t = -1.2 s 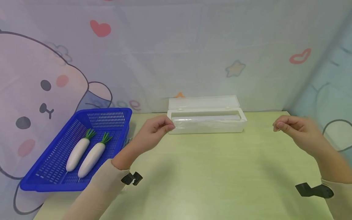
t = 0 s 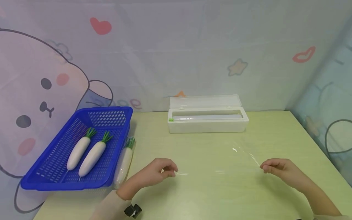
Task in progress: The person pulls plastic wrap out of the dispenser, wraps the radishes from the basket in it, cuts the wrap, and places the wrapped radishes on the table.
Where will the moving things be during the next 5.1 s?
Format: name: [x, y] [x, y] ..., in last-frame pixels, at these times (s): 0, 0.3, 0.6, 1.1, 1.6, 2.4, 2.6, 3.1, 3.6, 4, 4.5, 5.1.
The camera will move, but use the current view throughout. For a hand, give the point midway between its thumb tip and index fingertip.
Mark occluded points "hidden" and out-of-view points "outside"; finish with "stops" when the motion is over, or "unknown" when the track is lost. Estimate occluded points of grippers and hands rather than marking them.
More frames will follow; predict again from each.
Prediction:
left hand: [175, 170] [174, 175] [174, 177] [174, 180] [174, 182] [173, 177] [168, 168] [141, 134] [109, 120] [98, 126] [100, 135] [101, 145]
right hand: [256, 165] [253, 169] [252, 172] [249, 176] [247, 179] stops

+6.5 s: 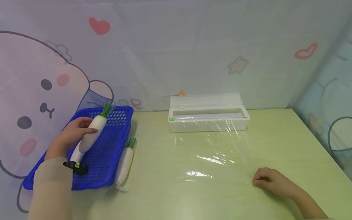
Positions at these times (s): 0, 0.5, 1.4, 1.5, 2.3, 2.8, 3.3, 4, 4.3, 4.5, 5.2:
clear plastic wrap sheet: [212, 153] [212, 153] [212, 153] [212, 153] [212, 153] [212, 153] [213, 162] [217, 149] stops
white radish with green leaves: [93, 131] [112, 119] [165, 116] [168, 117] [197, 129] [208, 139] [216, 152] [218, 158] [218, 158] stops
left hand: [100, 124] [118, 112] [163, 117] [167, 118] [194, 129] [205, 138] [212, 149] [214, 154] [214, 155] [214, 155] [215, 158]

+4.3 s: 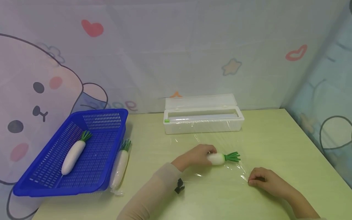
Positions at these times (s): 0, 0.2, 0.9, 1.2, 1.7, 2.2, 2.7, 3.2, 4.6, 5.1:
clear plastic wrap sheet: [212, 150] [212, 150] [211, 151] [211, 151] [208, 152] [207, 152] [207, 152] [208, 150] [207, 145] [207, 145]
left hand: [209, 156] [209, 155] [210, 159] [209, 158] [191, 153] [174, 170] [172, 177] [171, 173] [171, 158] [171, 156]
right hand: [244, 178] [244, 178] [244, 178] [244, 178] [244, 178] [244, 178] [244, 178] [244, 177] [241, 153] [238, 150]

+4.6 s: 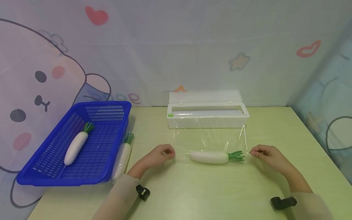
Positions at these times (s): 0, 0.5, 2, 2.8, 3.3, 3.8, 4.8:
clear plastic wrap sheet: [211, 142] [210, 141] [210, 142] [210, 142] [210, 142] [210, 139] [209, 135]
white radish with green leaves: [213, 157] [213, 157] [213, 157] [213, 158] [213, 158] [212, 153] [211, 146]
left hand: [173, 153] [174, 151] [175, 153] [201, 162] [201, 161] [201, 153] [200, 144]
right hand: [245, 150] [242, 147] [242, 150] [226, 155] [218, 158] [216, 151] [213, 143]

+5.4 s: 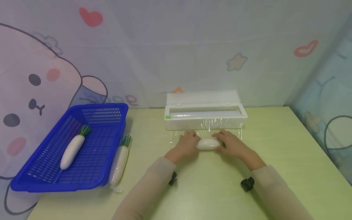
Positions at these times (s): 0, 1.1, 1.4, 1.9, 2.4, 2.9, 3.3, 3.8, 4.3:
clear plastic wrap sheet: [207, 134] [205, 131] [205, 129] [204, 128] [202, 128] [201, 125] stops
white radish with green leaves: [209, 144] [207, 138] [206, 135] [205, 134] [203, 133] [200, 130] stops
left hand: [196, 143] [195, 135] [195, 132] [194, 133] [193, 132] [176, 119] [170, 115] stops
right hand: [211, 141] [210, 135] [210, 132] [209, 132] [209, 131] [197, 117] [177, 109] [167, 115] [169, 117]

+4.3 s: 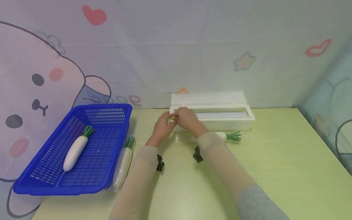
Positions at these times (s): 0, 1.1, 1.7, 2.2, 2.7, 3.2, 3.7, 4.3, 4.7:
green slide cutter: [173, 118] [176, 118] [178, 118] [199, 117] [212, 117] [230, 116] [247, 116] [252, 116] [252, 115]
right hand: [173, 118] [177, 118] [179, 117] [198, 117] [209, 117] [226, 117] [242, 117] [248, 116] [248, 115]

